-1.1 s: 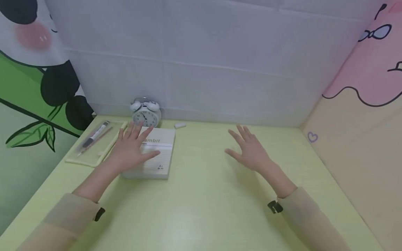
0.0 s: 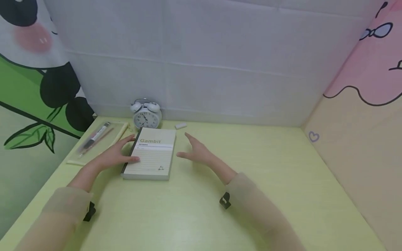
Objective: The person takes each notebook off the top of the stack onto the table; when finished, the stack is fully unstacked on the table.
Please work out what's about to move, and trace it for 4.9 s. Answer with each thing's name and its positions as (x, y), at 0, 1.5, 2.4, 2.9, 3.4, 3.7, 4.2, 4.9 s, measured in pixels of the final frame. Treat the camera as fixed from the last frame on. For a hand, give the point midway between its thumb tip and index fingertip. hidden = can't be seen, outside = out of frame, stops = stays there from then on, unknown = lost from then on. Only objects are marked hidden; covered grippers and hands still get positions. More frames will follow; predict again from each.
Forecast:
beige notebook with black spine: (150, 151) (152, 147) (173, 139) (187, 142) (198, 150) (198, 152) (197, 155) (197, 156)
left hand: (132, 146) (134, 142) (151, 132) (167, 137) (178, 148) (179, 151) (178, 154) (173, 149)
right hand: (176, 142) (167, 152) (189, 138) (200, 141) (209, 147) (209, 151) (208, 153) (202, 149)

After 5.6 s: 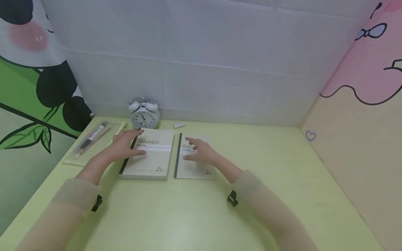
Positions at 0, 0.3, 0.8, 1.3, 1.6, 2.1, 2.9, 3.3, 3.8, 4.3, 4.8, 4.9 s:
beige notebook with black spine: (148, 152) (148, 152) (149, 151) (150, 151) (152, 149) (157, 144) (175, 136) (189, 133) (209, 134) (228, 139) (238, 149) (238, 151)
left hand: (140, 141) (133, 144) (131, 149) (132, 149) (132, 147) (136, 138) (152, 131) (166, 129) (185, 130) (205, 135) (215, 146) (216, 148)
right hand: (179, 147) (171, 151) (161, 155) (162, 155) (164, 154) (168, 148) (186, 137) (200, 134) (219, 134) (237, 138) (245, 147) (245, 149)

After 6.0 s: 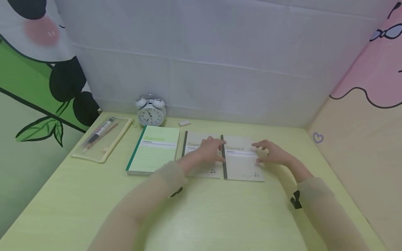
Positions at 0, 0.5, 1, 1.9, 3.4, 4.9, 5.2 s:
beige notebook with black spine: (242, 158) (245, 146) stops
green notebook with teal spine: (154, 149) (154, 149) (154, 149) (154, 149) (154, 148) (177, 134) (185, 131)
left hand: (220, 151) (213, 149) (190, 147) (141, 143) (136, 148) (158, 133) (165, 130)
right hand: (248, 152) (239, 140) (219, 134) (185, 142) (167, 155) (188, 138) (195, 135)

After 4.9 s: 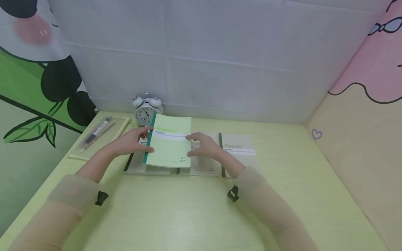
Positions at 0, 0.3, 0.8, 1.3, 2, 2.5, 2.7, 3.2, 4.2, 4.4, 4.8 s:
green notebook with teal spine: (169, 141) (177, 138) (197, 133) (218, 130) (249, 128) (265, 132) (271, 134) (279, 146) (278, 155) stops
left hand: (150, 138) (157, 136) (174, 133) (195, 130) (225, 128) (242, 133) (248, 137) (256, 151) (254, 162) stops
right hand: (181, 145) (188, 143) (207, 137) (229, 135) (257, 132) (274, 134) (279, 136) (288, 146) (287, 156) stops

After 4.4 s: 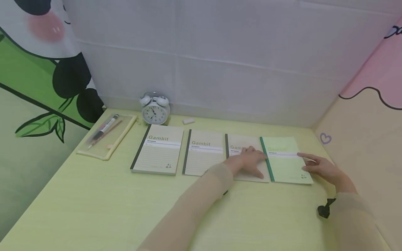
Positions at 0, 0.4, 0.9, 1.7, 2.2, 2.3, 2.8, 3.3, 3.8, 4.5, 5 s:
left hand: (260, 166) (262, 166) (258, 156) (231, 145) (206, 135) (197, 133) (163, 134) (147, 139) (143, 142) stops
right hand: (293, 161) (293, 162) (289, 147) (260, 124) (236, 122) (228, 125) (200, 137) (180, 151) (172, 151) stops

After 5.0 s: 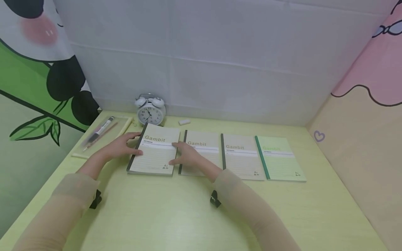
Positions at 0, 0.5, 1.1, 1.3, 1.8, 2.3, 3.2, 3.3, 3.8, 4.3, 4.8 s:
beige notebook with black spine: (155, 148) (156, 146) (154, 146) (153, 149) (150, 161) (146, 181) (137, 211) stops
left hand: (138, 142) (138, 138) (135, 138) (134, 140) (132, 150) (128, 168) (119, 197) (119, 198) (121, 196) (128, 171) (135, 146)
right hand: (166, 152) (167, 151) (167, 147) (167, 148) (166, 160) (164, 177) (158, 203) (157, 205) (157, 203) (164, 185) (172, 159)

